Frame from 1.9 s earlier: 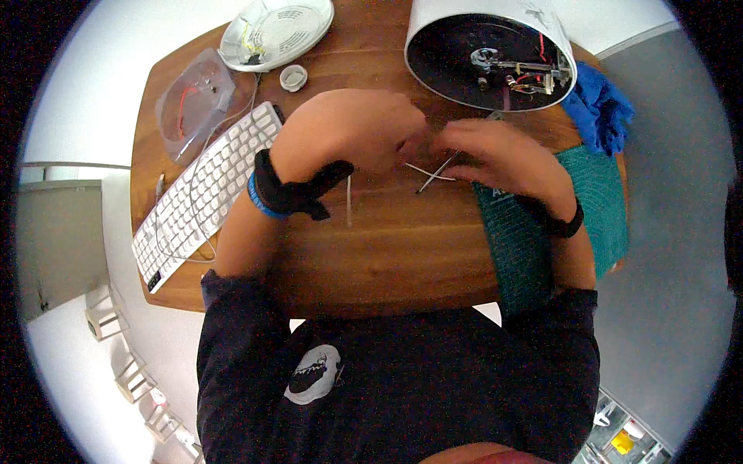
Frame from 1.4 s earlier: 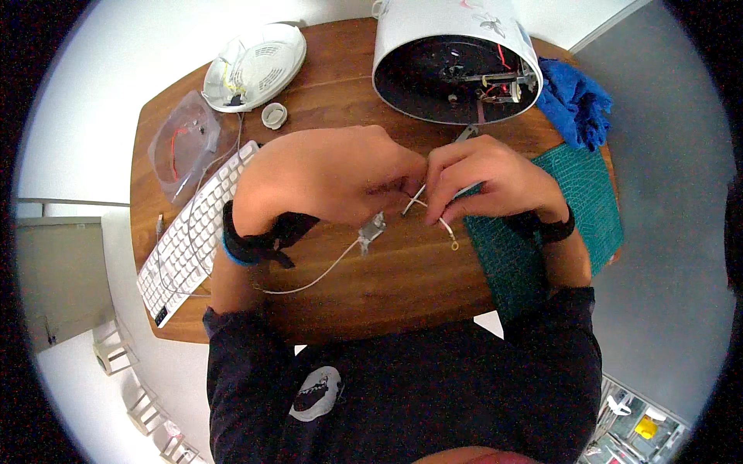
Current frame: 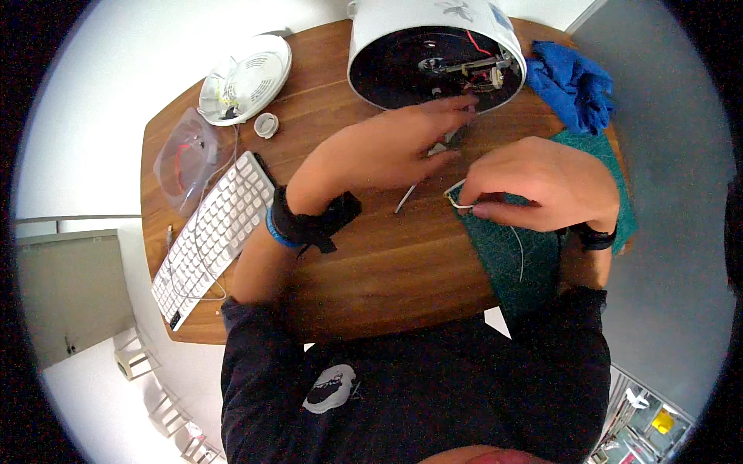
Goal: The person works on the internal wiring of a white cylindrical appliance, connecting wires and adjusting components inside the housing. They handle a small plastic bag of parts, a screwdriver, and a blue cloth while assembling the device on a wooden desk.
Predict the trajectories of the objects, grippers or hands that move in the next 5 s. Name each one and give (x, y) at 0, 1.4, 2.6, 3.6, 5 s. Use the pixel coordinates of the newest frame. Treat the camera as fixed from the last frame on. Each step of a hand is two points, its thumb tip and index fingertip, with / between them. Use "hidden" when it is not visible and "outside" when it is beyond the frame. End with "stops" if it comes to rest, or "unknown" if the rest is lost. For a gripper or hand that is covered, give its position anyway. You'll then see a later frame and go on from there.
white wire with metal bracket and ring terminals: (511, 230) (521, 221) (510, 166) (479, 163) (489, 164)
left hand: (451, 154)/(482, 116) (468, 167)/(504, 109) (460, 119)/(454, 97) (460, 119)/(460, 108) (423, 105)/(420, 102)
right hand: (484, 216)/(472, 201) (486, 201)/(477, 190) (499, 133)/(500, 126) (483, 126)/(482, 113) (496, 151)/(487, 125)

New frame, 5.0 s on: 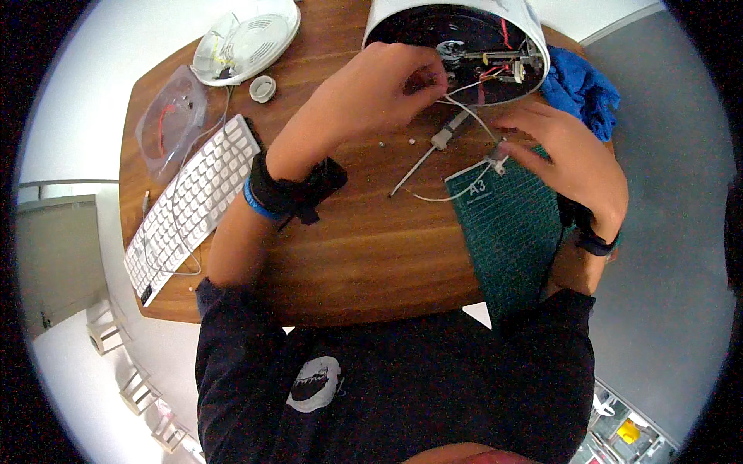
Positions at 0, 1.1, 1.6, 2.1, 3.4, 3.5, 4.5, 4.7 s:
white wire with metal bracket and ring terminals: (496, 158) (473, 190) (480, 140) (484, 136) stops
small metal screw: (411, 142) (411, 142) (486, 100) (487, 96) (492, 112) (491, 112) hidden hidden
left hand: (437, 88)/(433, 85) (455, 78)/(451, 73) (468, 94)/(467, 90) (474, 98)/(475, 92) (476, 149)/(490, 124) (473, 154)/(489, 125) (462, 114)/(473, 77) (467, 125)/(476, 82)
right hand: (505, 146)/(499, 119) (423, 145)/(414, 132) (485, 107)/(488, 90) (490, 106)/(495, 88) (493, 118)/(500, 105) (492, 118)/(499, 107) (487, 120)/(501, 115) (490, 117)/(504, 111)

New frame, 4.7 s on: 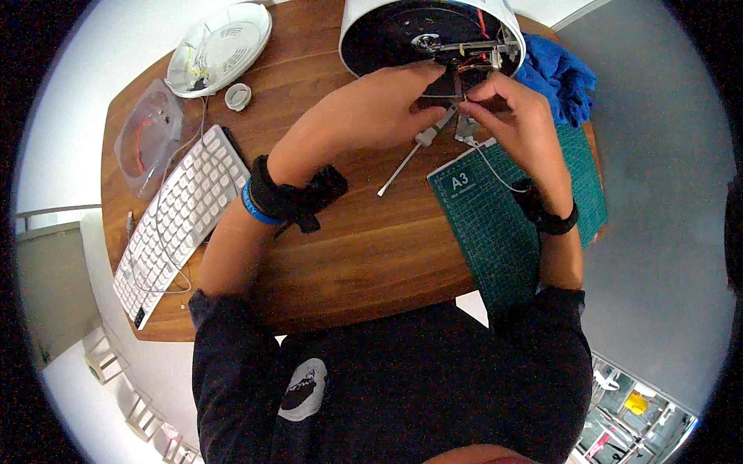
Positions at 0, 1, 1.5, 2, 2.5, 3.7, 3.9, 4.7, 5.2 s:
red appliance wire: (468, 65) (467, 68) (476, 71) (477, 77) (471, 71) (472, 73) (474, 71) (479, 74) (482, 75)
left hand: (444, 116)/(450, 73) (445, 93)/(456, 68) (452, 102)/(464, 72) (456, 107)/(465, 76) (454, 90)/(457, 73) (453, 89)/(463, 73) (452, 92)/(462, 73) (454, 101)/(462, 81) (465, 109)/(465, 83)
right hand: (467, 107)/(480, 100) (471, 98)/(473, 86) (474, 93)/(480, 80) (489, 99)/(488, 87) (480, 96)/(483, 85) (510, 113)/(508, 96) (493, 108)/(495, 98) (475, 97)/(478, 87) (480, 94)/(486, 80)

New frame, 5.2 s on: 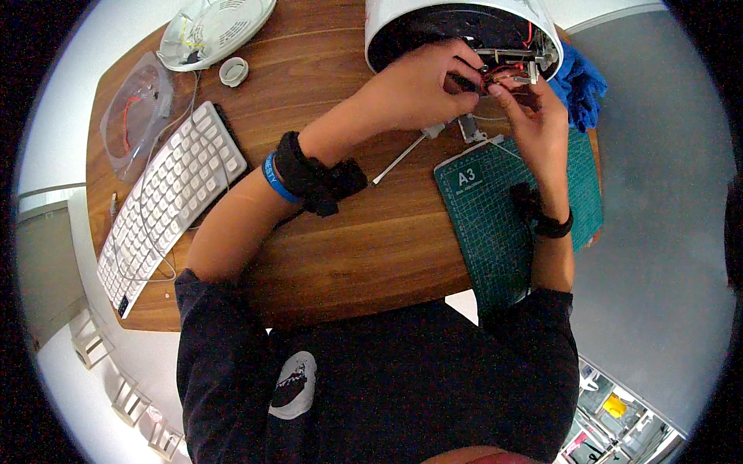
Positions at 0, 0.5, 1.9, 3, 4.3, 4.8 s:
left hand: (475, 102)/(476, 76) (482, 92)/(479, 72) stops

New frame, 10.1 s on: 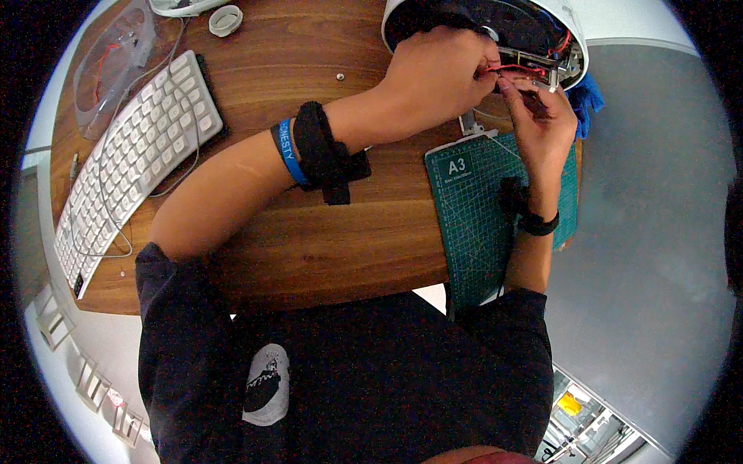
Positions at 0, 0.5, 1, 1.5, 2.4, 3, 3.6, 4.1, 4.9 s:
white cylindrical appliance: (485, 27) (485, 27) (485, 27) (485, 27) (485, 27) (485, 27) (485, 27) (479, 22) (450, 2)
red appliance wire: (513, 67) (514, 67) (514, 68) (515, 68) (515, 69) (515, 70) (512, 72) (513, 63) (492, 42)
left hand: (491, 79)/(485, 68) (490, 77)/(485, 70) (489, 76)/(484, 74) (494, 81)/(486, 72) (495, 81)/(489, 72) (494, 82)/(489, 74) (497, 89)/(490, 75) (490, 77)/(479, 65) (468, 46)/(453, 40)
right hand: (501, 86)/(509, 78) (501, 88)/(510, 76) (500, 88)/(510, 74) (500, 88)/(511, 77) (500, 88)/(508, 78) (500, 88)/(508, 76) (503, 91)/(510, 80) (499, 79)/(500, 69) (475, 64)/(473, 48)

